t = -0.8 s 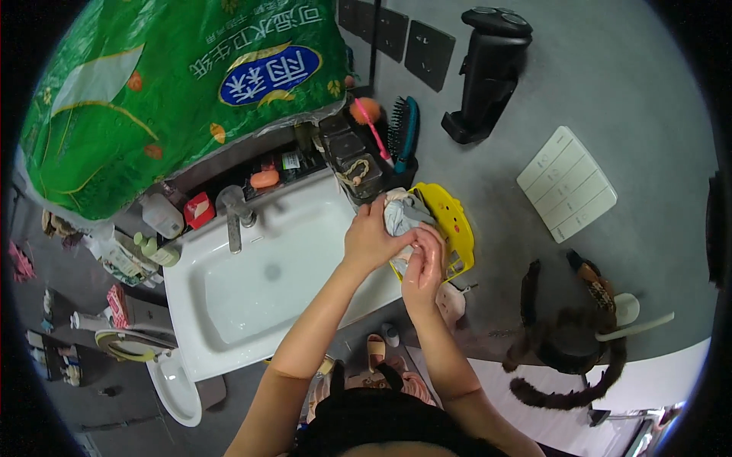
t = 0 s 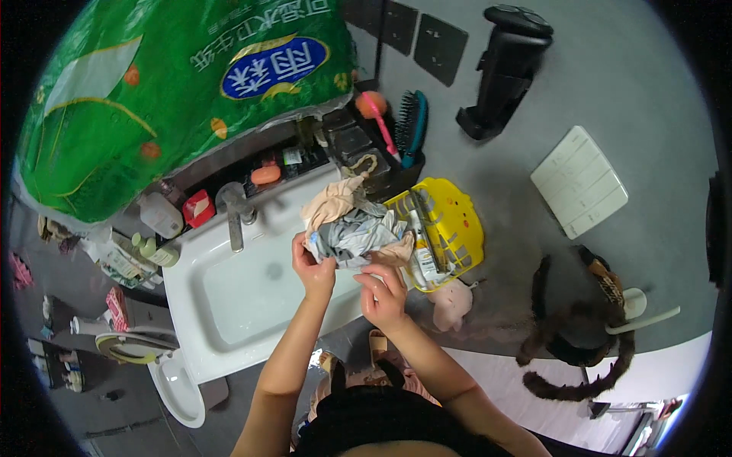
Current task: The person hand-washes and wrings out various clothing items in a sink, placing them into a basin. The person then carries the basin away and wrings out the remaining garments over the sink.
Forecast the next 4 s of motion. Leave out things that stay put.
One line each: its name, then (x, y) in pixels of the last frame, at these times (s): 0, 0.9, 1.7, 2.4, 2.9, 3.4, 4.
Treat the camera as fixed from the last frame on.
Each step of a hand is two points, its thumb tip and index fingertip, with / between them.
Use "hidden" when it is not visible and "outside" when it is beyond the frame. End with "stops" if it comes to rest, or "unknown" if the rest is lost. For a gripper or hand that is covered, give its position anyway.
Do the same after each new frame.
bundle of wet peach and grey clothes: (355, 226) (206, 321) (238, 301) (256, 297) (213, 313) (216, 324) (212, 321)
left hand: (330, 250)/(315, 233) (214, 336)/(198, 327) (213, 308)/(214, 300) (184, 284)/(187, 280) (201, 321)/(185, 325) (216, 401)/(214, 409) (230, 411)/(223, 411)
right hand: (369, 284)/(360, 274) (222, 314)/(212, 310) (248, 292)/(244, 291) (267, 290)/(257, 289) (214, 322)/(204, 294) (220, 336)/(202, 304) (217, 337)/(205, 310)

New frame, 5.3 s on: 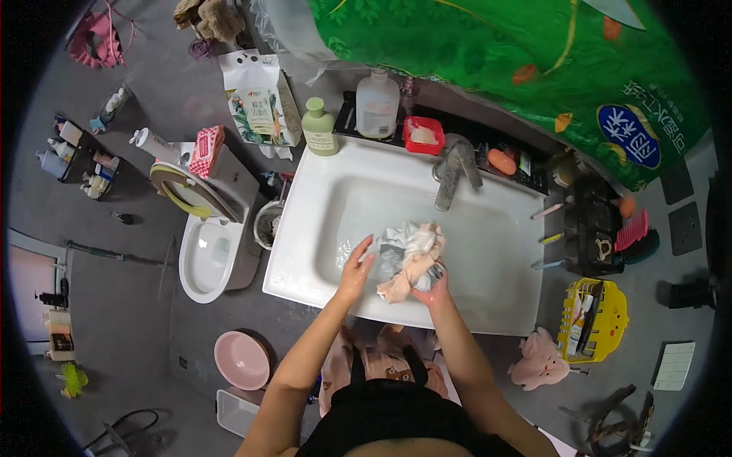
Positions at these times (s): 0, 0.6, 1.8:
bundle of wet peach and grey clothes: (409, 259) (289, 235) (296, 244)
left hand: (374, 257)/(368, 238) (296, 236)/(284, 223) (264, 255)/(260, 253)
right hand: (436, 251)/(418, 243) (323, 229)/(323, 220) (334, 210)/(331, 214)

